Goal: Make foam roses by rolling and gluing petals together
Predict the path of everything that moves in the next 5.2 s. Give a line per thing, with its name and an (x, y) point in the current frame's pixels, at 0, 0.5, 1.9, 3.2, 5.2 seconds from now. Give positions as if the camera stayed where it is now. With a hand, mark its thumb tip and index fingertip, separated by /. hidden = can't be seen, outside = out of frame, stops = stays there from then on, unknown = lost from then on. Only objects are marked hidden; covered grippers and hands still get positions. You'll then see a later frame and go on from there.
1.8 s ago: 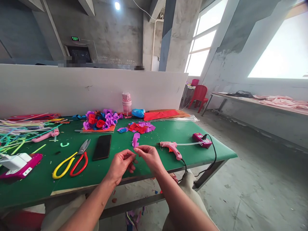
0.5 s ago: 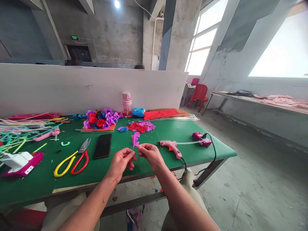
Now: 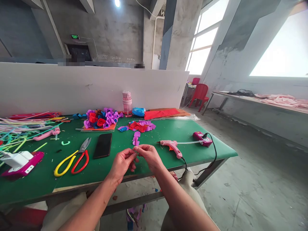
purple foam rosebud on a stick: (136, 143) (135, 142) (135, 141) (125, 152) (121, 140)
left hand: (139, 152)/(137, 156) (137, 151)/(136, 155) (137, 151)/(135, 155) (127, 156)/(130, 158) (121, 149)/(121, 153)
right hand: (134, 147)/(134, 152) (138, 144)/(135, 151) (139, 144)/(138, 148) (126, 155)/(122, 154) unknown

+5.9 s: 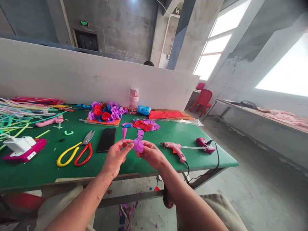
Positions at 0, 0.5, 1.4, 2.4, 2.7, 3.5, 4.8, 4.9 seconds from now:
purple foam rosebud on a stick: (124, 133) (134, 136) (136, 146) stops
purple foam petal: (138, 146) (140, 153) (135, 162) stops
pink hot glue gun: (176, 149) (173, 146) (161, 151) (149, 157) stops
left hand: (133, 144)/(131, 144) (140, 150)/(135, 151) (135, 157)/(133, 159) stops
right hand: (141, 145)/(139, 146) (170, 147)/(172, 154) (164, 155)/(160, 160) (151, 163)/(156, 171) stops

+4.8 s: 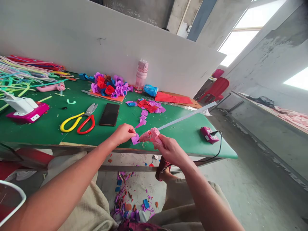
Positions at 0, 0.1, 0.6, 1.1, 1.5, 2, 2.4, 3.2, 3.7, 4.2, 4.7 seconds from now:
purple foam rosebud on a stick: (139, 125) (139, 126) (139, 125) (139, 126) (139, 125) (139, 126) (139, 126) (139, 125) (138, 117) (140, 119) (143, 115)
purple foam petal: (135, 139) (135, 138) (136, 138) (136, 138) (136, 139) (136, 139) (135, 139) (136, 138) (141, 132) (140, 134) (151, 119)
pink hot glue gun: (152, 136) (151, 136) (153, 136) (151, 137) (152, 136) (154, 135) (150, 137) (158, 136) (174, 128) (177, 131) (177, 131)
left hand: (136, 135)/(134, 137) (135, 135)/(134, 138) (136, 135)/(135, 137) (136, 135)/(134, 137) (136, 135)/(134, 138) (136, 135)/(134, 138) (136, 135)/(135, 138) (138, 135)/(135, 136) (141, 129)/(137, 129) (142, 129)/(140, 131) (142, 122)/(140, 126)
right hand: (155, 142)/(158, 148) (154, 142)/(158, 148) (156, 142)/(163, 147) (153, 143)/(157, 148) (154, 142)/(161, 147) (157, 142)/(160, 146) (153, 144)/(158, 149) (161, 140)/(160, 145) (175, 129)/(175, 135) (147, 132)/(144, 134) (157, 122)/(154, 125)

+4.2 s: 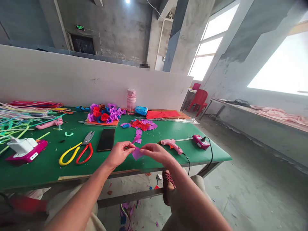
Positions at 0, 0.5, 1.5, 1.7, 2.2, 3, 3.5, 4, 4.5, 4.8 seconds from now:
purple foam rosebud on a stick: (135, 139) (137, 135) (142, 139) (142, 138) (144, 138) stops
purple foam petal: (137, 153) (145, 138) (153, 137) (151, 137) (150, 139) (147, 140) stops
left hand: (138, 149)/(137, 151) (137, 142)/(137, 146) (147, 149)/(143, 150) stops
right hand: (143, 150)/(141, 152) (151, 139)/(149, 142) (158, 137)/(156, 140) (156, 138)/(154, 141) (155, 139)/(152, 143) (152, 141)/(150, 145) (152, 140)/(150, 144) (152, 140)/(151, 144) (150, 140)/(147, 144) (149, 141)/(147, 145)

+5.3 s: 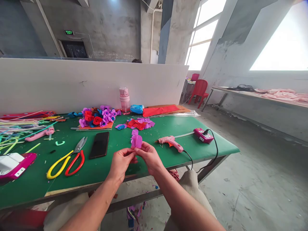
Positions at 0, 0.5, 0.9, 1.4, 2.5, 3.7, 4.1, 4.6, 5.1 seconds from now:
purple foam rosebud on a stick: (134, 142) (135, 141) (132, 145) (131, 145) stops
purple foam petal: (138, 142) (136, 140) (133, 144) (131, 143) (131, 144) stops
left hand: (140, 151)/(138, 152) (132, 150)/(132, 150) (126, 147)/(124, 152) (131, 150)/(131, 149) (126, 146)/(127, 149) (134, 151)/(133, 151) stops
right hand: (135, 149)/(134, 145) (137, 147)/(138, 142) (136, 151)/(137, 146) (134, 151)/(133, 149) (134, 150)/(135, 149) (134, 152)/(135, 151) stops

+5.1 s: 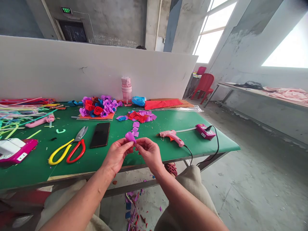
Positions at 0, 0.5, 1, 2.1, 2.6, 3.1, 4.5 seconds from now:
right hand: (135, 145)/(135, 144) (136, 146)/(133, 145) (138, 146)/(135, 145) (136, 145)/(138, 143) (133, 146)/(134, 149) (132, 148)/(133, 151) (135, 148)/(135, 150)

